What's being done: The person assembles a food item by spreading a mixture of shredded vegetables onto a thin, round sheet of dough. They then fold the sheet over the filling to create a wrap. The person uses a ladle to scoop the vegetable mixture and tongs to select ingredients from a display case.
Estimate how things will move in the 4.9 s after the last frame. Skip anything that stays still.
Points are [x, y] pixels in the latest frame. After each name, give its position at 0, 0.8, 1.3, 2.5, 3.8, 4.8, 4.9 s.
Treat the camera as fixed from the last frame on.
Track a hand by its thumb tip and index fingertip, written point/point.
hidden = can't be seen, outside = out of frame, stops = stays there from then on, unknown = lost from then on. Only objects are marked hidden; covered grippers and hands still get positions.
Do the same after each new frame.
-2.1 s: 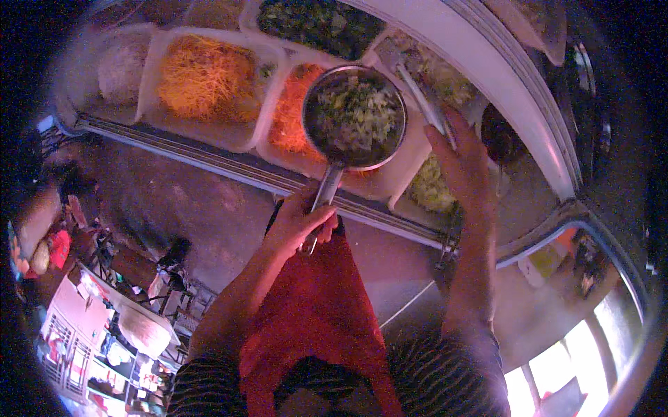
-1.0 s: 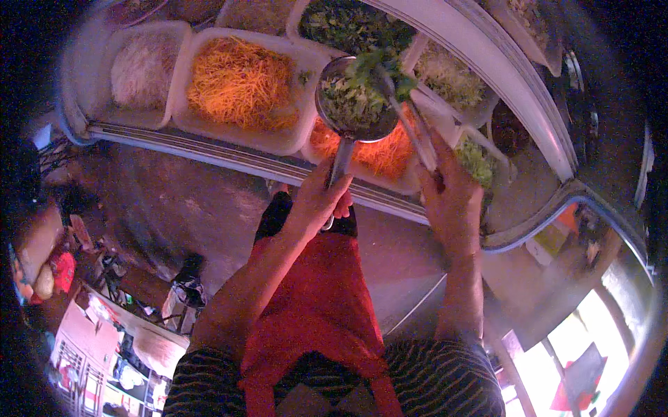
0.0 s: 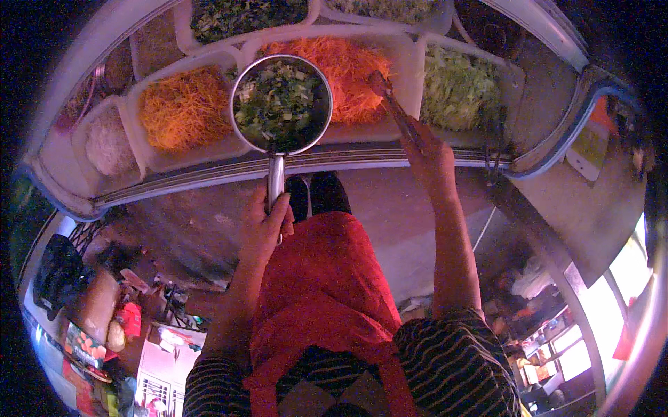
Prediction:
small steel saucepan: [281, 105] [289, 106] [302, 97] [172, 156] [132, 176] [115, 186] [110, 180]
metal serving tongs: [399, 113] [404, 116] [412, 119] [287, 131] [135, 135] [99, 186] [93, 167]
left hand: [287, 196]/[283, 179] [299, 195]/[296, 184] [307, 189]/[304, 168] [206, 234]/[205, 213] [152, 241]/[157, 224] [141, 230]/[145, 221] [137, 226]/[141, 216]
right hand: [404, 138]/[410, 117] [415, 154]/[425, 126] [418, 154]/[428, 123] [308, 161]/[308, 123] [148, 158]/[141, 126] [103, 196]/[99, 171] [101, 184]/[96, 161]

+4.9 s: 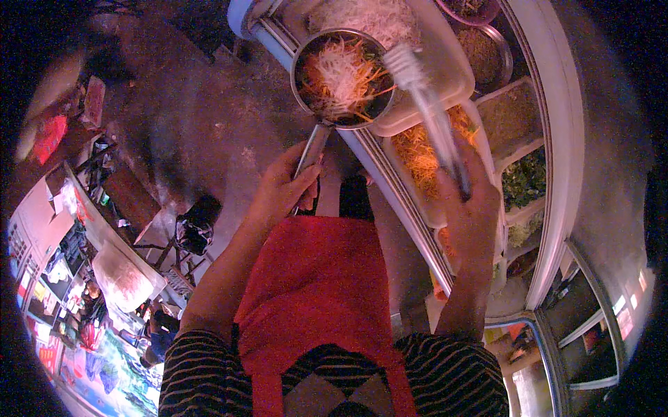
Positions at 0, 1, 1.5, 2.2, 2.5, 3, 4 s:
small steel saucepan: [342, 80] [383, 54] [417, 26] [445, 135] [453, 139] [473, 135] [510, 261]
metal serving tongs: [430, 115] [467, 24] [467, 68] [496, 139] [506, 143] [504, 184] [566, 268]
left hand: [316, 168]/[318, 156] [347, 125]/[348, 115] [390, 88]/[386, 87] [398, 189]/[396, 180] [413, 191]/[409, 185] [440, 187]/[436, 179] [454, 311]/[457, 292]
right hand: [442, 173]/[452, 138] [461, 25]/[472, 21] [473, 97]/[492, 75] [495, 156]/[507, 149] [508, 165]/[512, 156] [508, 221]/[522, 202] [554, 287]/[565, 283]

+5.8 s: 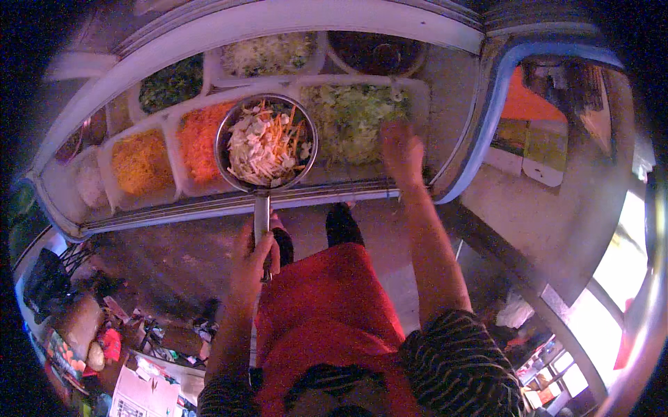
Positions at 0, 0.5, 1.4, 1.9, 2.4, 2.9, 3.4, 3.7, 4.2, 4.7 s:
small steel saucepan: [266, 144] [265, 140] [284, 114] [283, 121] [281, 131] [276, 129] [277, 118] [281, 113] [286, 129] [313, 306]
small metal sauce ladle: [387, 57] [340, 66] [297, 81] [325, 55] [312, 55] [318, 51] [310, 54] [225, 104] [301, 60] [329, 110]
left hand: [270, 235]/[273, 219] [279, 229]/[281, 221] [292, 192]/[292, 193] [288, 202]/[292, 191] [287, 212]/[291, 205] [284, 208]/[289, 200] [283, 195]/[287, 189] [286, 189]/[289, 181] [279, 232]/[284, 204] [276, 370]/[283, 353]
right hand: [391, 125]/[385, 128] [360, 88]/[361, 83] [362, 109]/[357, 97] [363, 79]/[365, 67] [349, 92]/[345, 68] [347, 81]/[349, 64] [353, 77]/[355, 72] [357, 121]/[354, 105] [343, 76]/[348, 70] [355, 328]/[358, 328]

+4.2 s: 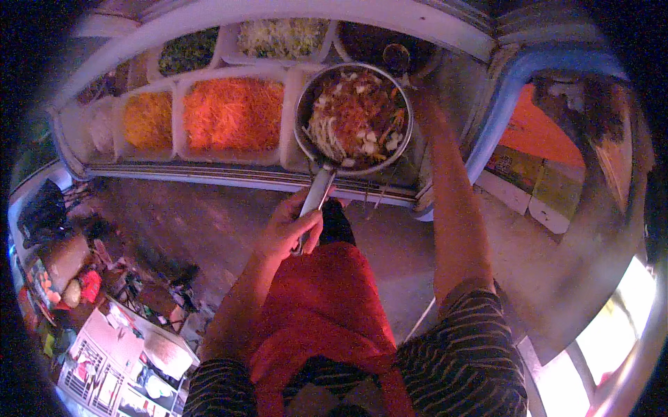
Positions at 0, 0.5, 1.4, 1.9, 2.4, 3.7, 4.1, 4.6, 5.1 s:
small steel saucepan: [353, 119] [339, 297] [380, 317] [387, 341] [388, 294] [423, 303] [425, 303] [431, 306] [432, 308]
small metal sauce ladle: [398, 60] [445, 116] hidden hidden hidden hidden hidden hidden hidden
round vegetable-filled flatbread: hidden hidden hidden [579, 407] [579, 407] [572, 367] stops
left hand: [319, 215]/[329, 190] [274, 354]/[285, 339] [289, 336]/[306, 323] [296, 339]/[319, 324] [313, 328]/[330, 305] [388, 360]/[387, 332] [390, 360]/[387, 333] [393, 362]/[391, 335] [394, 362]/[393, 335]
right hand: [407, 87]/[411, 82] [344, 331]/[347, 332] [257, 328]/[255, 324] [219, 295]/[219, 290] [307, 334]/[306, 331] [572, 333]/[579, 333] [571, 337]/[582, 330] [581, 326]/[592, 322] [581, 328]/[589, 324]

